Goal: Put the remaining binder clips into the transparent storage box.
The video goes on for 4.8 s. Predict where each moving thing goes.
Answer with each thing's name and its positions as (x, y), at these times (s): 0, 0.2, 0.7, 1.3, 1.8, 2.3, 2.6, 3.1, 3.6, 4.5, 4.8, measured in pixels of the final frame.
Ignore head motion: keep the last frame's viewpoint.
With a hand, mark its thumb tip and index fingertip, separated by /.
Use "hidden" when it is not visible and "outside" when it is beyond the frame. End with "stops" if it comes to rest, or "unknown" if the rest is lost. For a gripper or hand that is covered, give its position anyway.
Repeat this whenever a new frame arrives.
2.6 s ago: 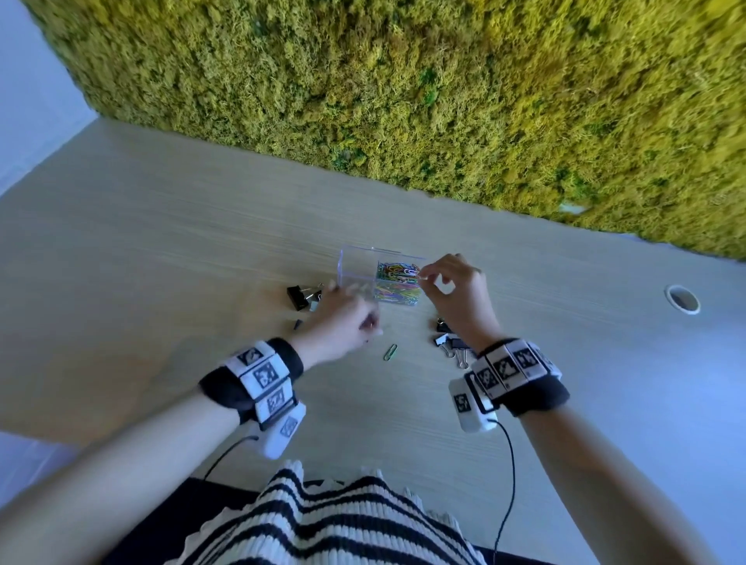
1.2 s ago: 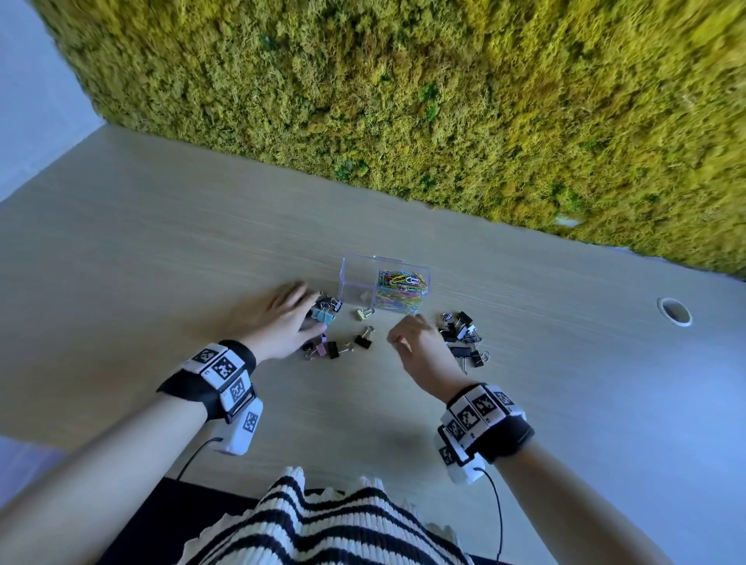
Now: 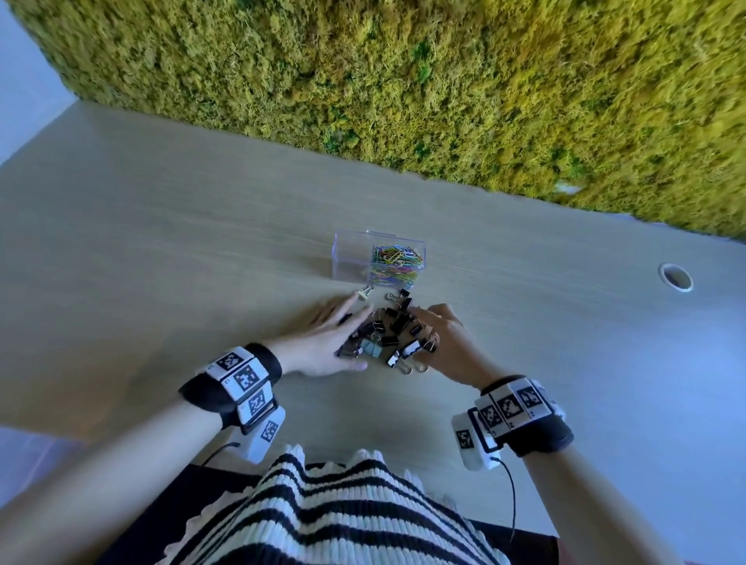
black binder clip: hidden hidden hidden hidden (412, 320) (412, 320) (412, 320) (412, 320) (407, 320) (396, 325) (396, 325)
small black binder clip: hidden hidden hidden hidden hidden (426, 319) (430, 317) (433, 311) (430, 318) (449, 288) (380, 235)
left hand: (367, 366)/(372, 306) (331, 318)/(327, 278) (331, 269)/(320, 215) (341, 257)/(340, 219) (343, 259)/(343, 221) (340, 263)/(335, 220) (336, 273)/(327, 236) (335, 280)/(331, 271) (407, 313)/(405, 301) (389, 259)/(390, 250) (347, 245)/(347, 217)
right hand: (417, 352)/(411, 307) (453, 337)/(446, 308) (401, 328)/(404, 300) (410, 338)/(405, 317) (428, 325)/(420, 324) (429, 285)/(419, 281) (425, 327)/(409, 303) (430, 322)/(426, 310) (440, 314)/(439, 294) (446, 293)/(446, 288) (382, 245)/(384, 234)

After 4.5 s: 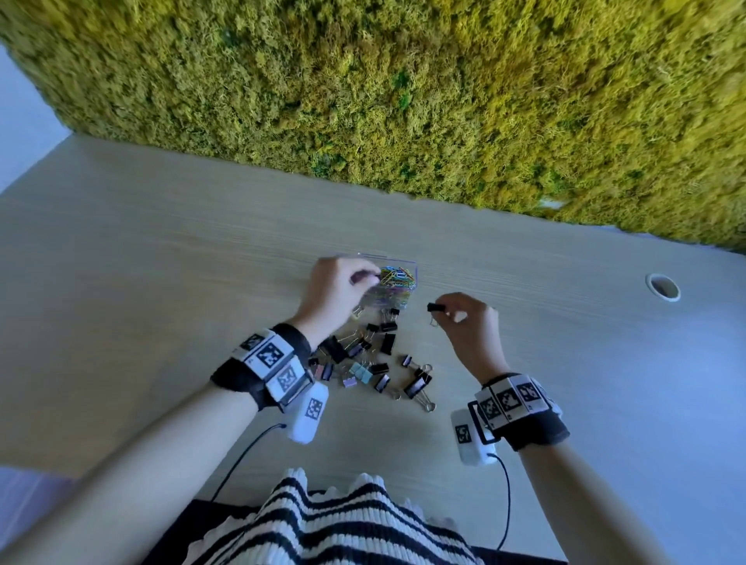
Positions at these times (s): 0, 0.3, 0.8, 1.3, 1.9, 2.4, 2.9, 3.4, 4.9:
small black binder clip: (436, 308) (365, 258) hidden hidden hidden hidden hidden hidden hidden
small black binder clip: (407, 361) (407, 361) (407, 361) (416, 362) (343, 272) hidden hidden hidden hidden
small black binder clip: (314, 348) (314, 348) (314, 348) (314, 346) (309, 343) (312, 314) (337, 279) hidden hidden
pale yellow binder clip: (353, 314) (353, 314) (353, 314) (353, 314) (353, 314) (353, 314) (353, 314) (353, 313) (325, 323)
left hand: (376, 280)/(377, 272) (334, 268)/(334, 240) (320, 332)/(322, 322) (314, 350)/(316, 332) (314, 355)/(317, 341) (316, 324)/(314, 316) (338, 265)/(333, 242) (354, 320)/(358, 301) (329, 330)/(325, 323)
right hand: (434, 312)/(434, 307) (368, 267)/(369, 257) (406, 321)/(405, 307) (423, 361)/(425, 364) (345, 274)/(350, 270) (423, 299)/(426, 294) (381, 321)/(398, 332) (403, 322)/(400, 321) (388, 353)/(388, 349)

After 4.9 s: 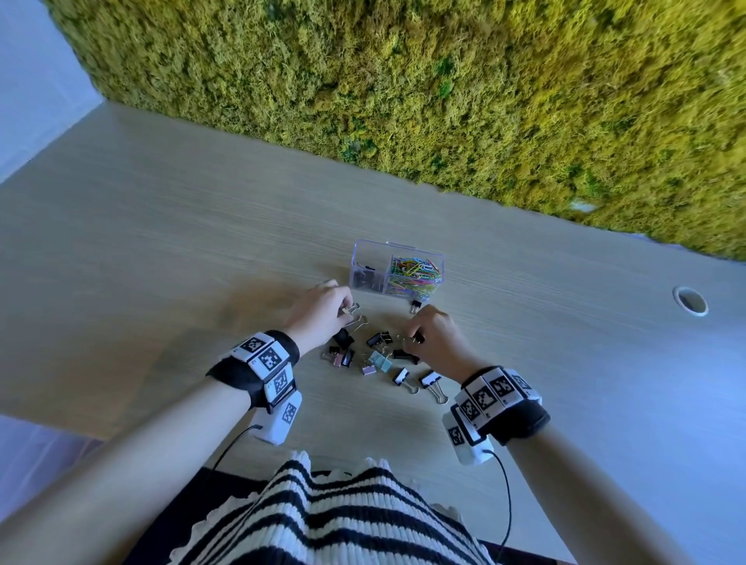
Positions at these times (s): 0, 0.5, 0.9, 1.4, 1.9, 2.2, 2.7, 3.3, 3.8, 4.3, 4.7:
pale yellow binder clip: (347, 309) (344, 308) (361, 305) (370, 281) hidden hidden hidden hidden hidden hidden hidden
small black binder clip: (375, 340) (375, 340) (375, 340) (375, 340) (375, 340) (375, 340) (375, 340) (375, 340) (400, 336) (389, 329) (402, 322)
left hand: (351, 316)/(347, 309) (346, 316)/(350, 303) (361, 320)/(366, 300) (373, 295)/(373, 268) (346, 290)/(338, 260) (360, 276)/(360, 234) (365, 280)/(352, 235) (363, 303)/(349, 277) (399, 341)/(404, 323) (378, 334)/(380, 328) (386, 328)/(389, 304)
right hand: (409, 343)/(408, 340) (430, 330)/(412, 328) (412, 328)/(410, 320) (380, 291)/(381, 283) (398, 256)/(398, 245) (420, 322)/(410, 303) (398, 350)/(406, 309) (418, 338)/(408, 337) (419, 335)/(417, 334) (380, 253)/(382, 237) (429, 311)/(434, 298)

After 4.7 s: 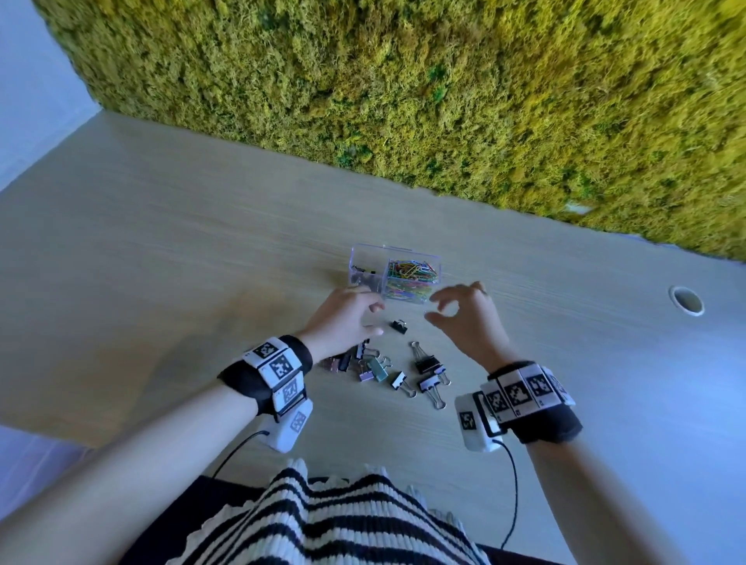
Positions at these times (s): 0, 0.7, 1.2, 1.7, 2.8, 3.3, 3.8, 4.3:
black binder clip: (428, 382) (428, 382) (428, 382) (428, 382) (393, 345) (400, 340) (396, 310) (365, 250)
black binder clip: (427, 363) (425, 350) (390, 244) (374, 269) hidden hidden hidden hidden
small black binder clip: (399, 326) (368, 253) hidden hidden hidden hidden hidden hidden
left hand: (383, 332)/(385, 308) (367, 249)/(366, 248) (351, 300)/(343, 283) (340, 359)/(334, 333) (400, 364)/(403, 344) (394, 351)/(405, 333) (394, 321)/(396, 296) (353, 311)/(342, 287)
right hand: (426, 314)/(431, 302) (425, 357)/(421, 337) (389, 255)/(395, 245) (413, 325)/(417, 295) (410, 351)/(408, 350) (422, 344)/(419, 332) (402, 311)/(405, 299) (368, 251)/(370, 243)

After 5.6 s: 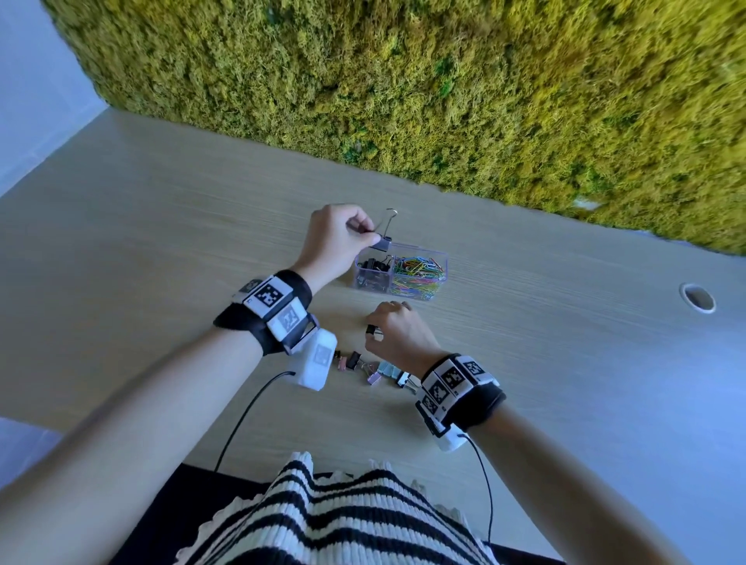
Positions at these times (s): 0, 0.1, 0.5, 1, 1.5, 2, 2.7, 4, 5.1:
mint green binder clip: (389, 370) (389, 370) (389, 370) (389, 370) (389, 370) (379, 355) (398, 262) (383, 263) hidden
large black binder clip: (382, 242) (391, 246) (370, 255) hidden hidden hidden hidden hidden hidden
black binder clip: (403, 379) (403, 379) (403, 379) (403, 379) (403, 379) (403, 379) (403, 379) (406, 344) (378, 254)
small black binder clip: (372, 331) (372, 326) (378, 312) (386, 241) hidden hidden hidden hidden hidden
small black binder clip: (335, 355) (335, 355) (335, 355) (335, 355) (335, 355) (347, 341) (345, 322) (354, 258) hidden
left hand: (380, 239)/(373, 234) (390, 242)/(383, 238) (378, 259)/(378, 256) (345, 258)/(350, 247) (334, 376)/(336, 333) (352, 349)/(351, 329) (346, 317)/(344, 322) (352, 252)/(352, 258) (356, 346)/(356, 327)
right hand: (372, 333)/(370, 330) (377, 329)/(377, 334) (378, 318)/(375, 318) (387, 244)/(386, 234) (400, 367)/(397, 325) (381, 352)/(383, 336) (402, 265)/(406, 255) (409, 346)/(407, 342) (387, 259)/(385, 257)

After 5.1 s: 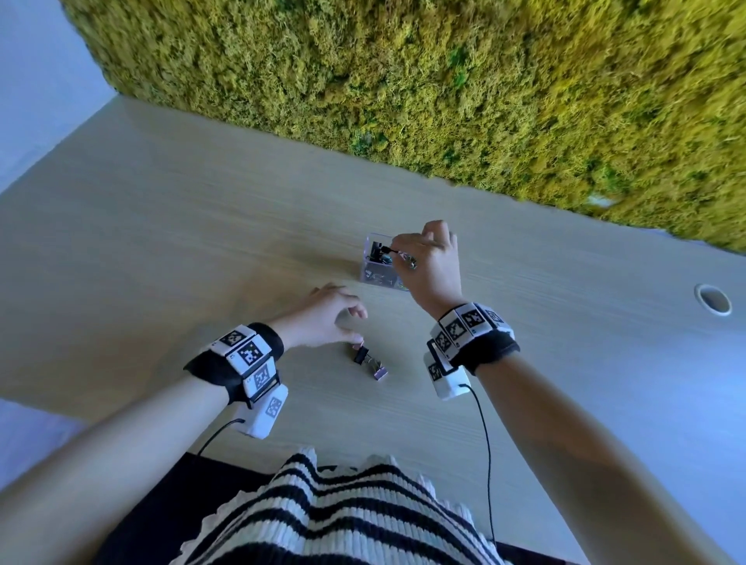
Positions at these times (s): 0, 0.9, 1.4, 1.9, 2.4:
purple binder clip: (380, 373) (383, 350) (381, 339) (396, 242) (390, 256)
pink binder clip: (357, 346) (352, 339) (350, 319) hidden hidden
small black binder clip: (361, 355) (364, 354) (370, 337) (386, 240) hidden
left hand: (362, 341)/(363, 321) (348, 337)/(342, 334) (349, 329)/(359, 309) (350, 325)/(346, 323) (350, 276)/(352, 271)
right hand: (396, 254)/(394, 252) (372, 358)/(374, 346) (368, 341)/(370, 340) (386, 242)/(392, 237) (385, 261)/(387, 258)

